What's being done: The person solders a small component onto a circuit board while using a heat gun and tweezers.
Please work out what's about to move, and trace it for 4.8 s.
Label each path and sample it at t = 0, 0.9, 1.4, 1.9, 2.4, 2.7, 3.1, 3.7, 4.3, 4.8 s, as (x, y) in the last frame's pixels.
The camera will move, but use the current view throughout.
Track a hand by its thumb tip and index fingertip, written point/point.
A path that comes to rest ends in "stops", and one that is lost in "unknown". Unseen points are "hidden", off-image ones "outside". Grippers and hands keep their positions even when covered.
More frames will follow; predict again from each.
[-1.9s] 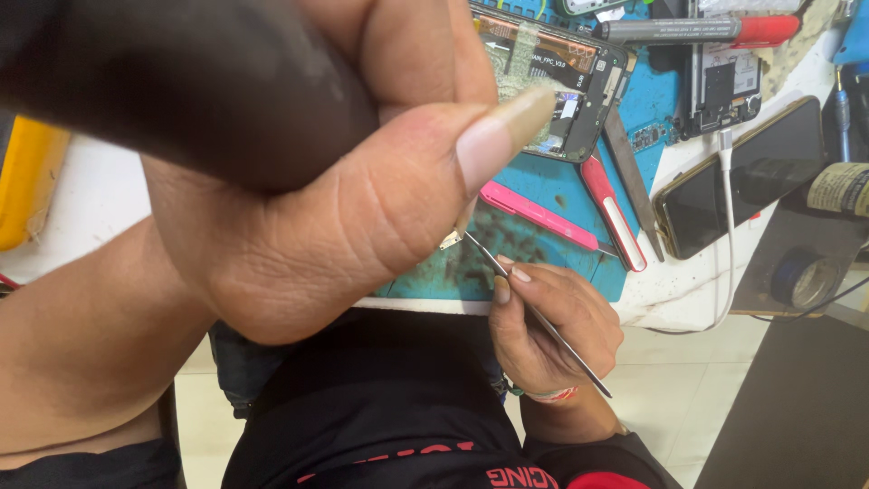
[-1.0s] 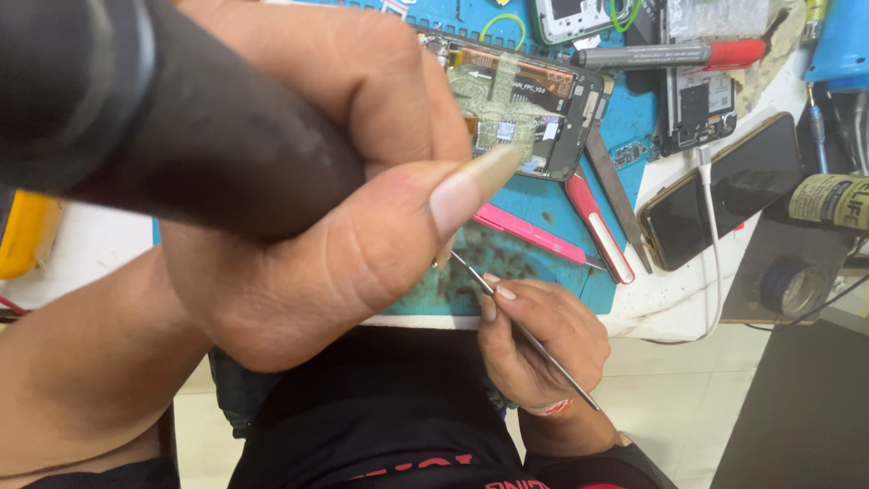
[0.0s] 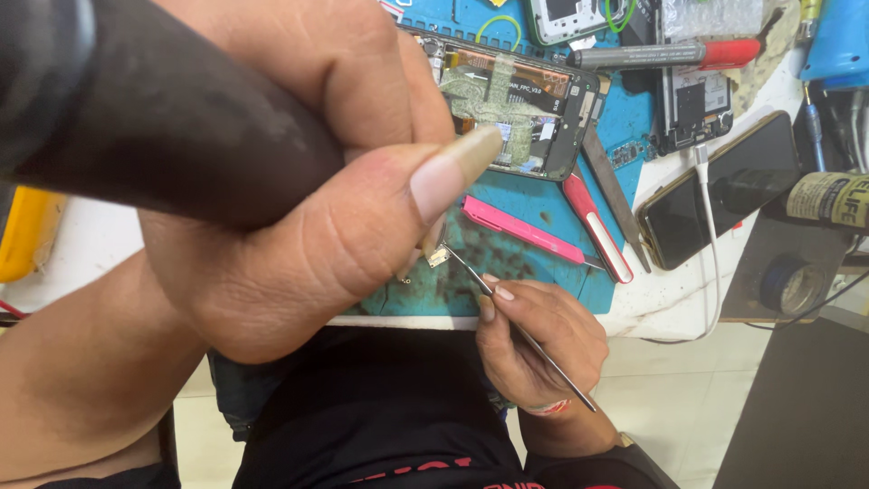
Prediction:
black heat gun with yellow collar: (170, 115) (181, 153) (193, 153) (152, 70) outside outside outside outside (16, 269) (240, 158)
metal tweezers: (521, 330) (524, 328) (526, 327) (132, 344) outside outside outside outside (70, 388) (362, 408)
left hand: (433, 161)/(363, 216) (447, 192)/(361, 236) (451, 195)/(376, 231) (347, 110)/(304, 161) (238, 54)/(233, 140) unknown
right hand: (488, 292)/(500, 287) (492, 290)/(505, 285) (492, 288)/(504, 282) (374, 431)/(360, 432) outside outside outside outside outside (394, 461)/(383, 441)

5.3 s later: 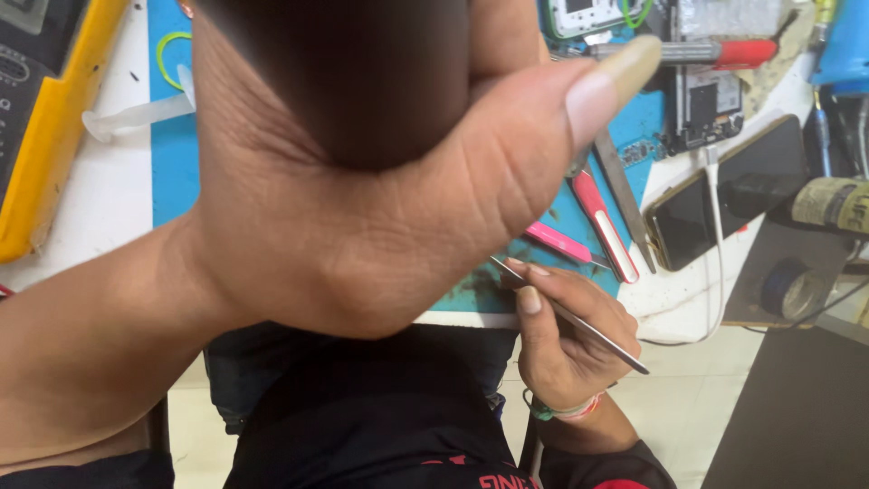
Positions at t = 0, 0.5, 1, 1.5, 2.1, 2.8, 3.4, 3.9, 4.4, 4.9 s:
black heat gun with yellow collar: (367, 75) (288, 81) (328, 106) (324, 109) (300, 96) (326, 23) outside (341, 9) (364, 22) (356, 34)
metal tweezers: (570, 316) (557, 332) (568, 338) (571, 337) (573, 324) (557, 331) (554, 329) (520, 304) (526, 307) (526, 308)
left hand: (643, 111)/(592, 134) (511, 136)/(491, 118) (505, 259)/(504, 248) (538, 206)/(523, 181) (533, 132)/(512, 124) (537, 55)/(486, 131) (519, 7)/(477, 105) (534, 55)/(443, 128) (523, 86)/(448, 123) (512, 88)/(452, 132)
right hand: (532, 288)/(537, 269) (524, 299)/(531, 285) (526, 297)/(532, 286) (526, 296)/(535, 286) (540, 287)/(549, 274) (529, 293)/(535, 282) (521, 280)/(524, 265) (488, 267)/(498, 252) (491, 270)/(501, 259) (492, 270)/(502, 259)

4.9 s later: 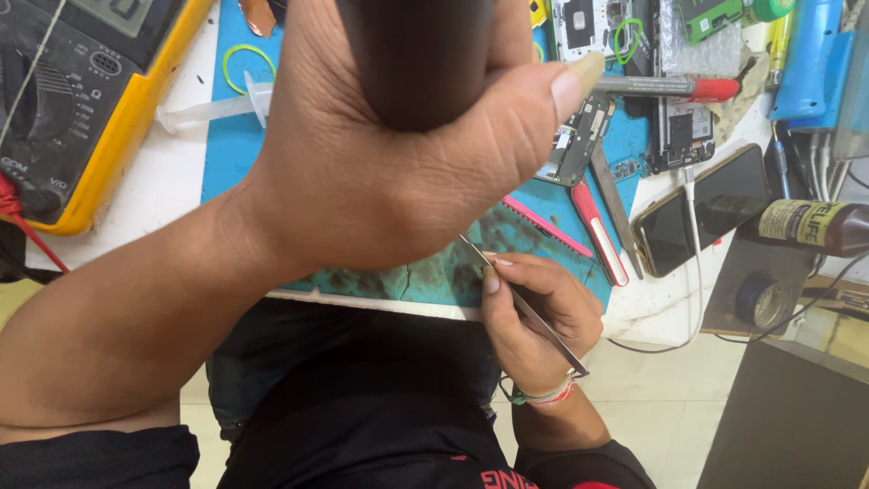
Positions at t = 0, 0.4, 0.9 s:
black heat gun with yellow collar: (418, 61) (413, 67) (435, 83)
left hand: (533, 104)/(488, 136) (529, 81)/(484, 131) (539, 95)/(500, 143)

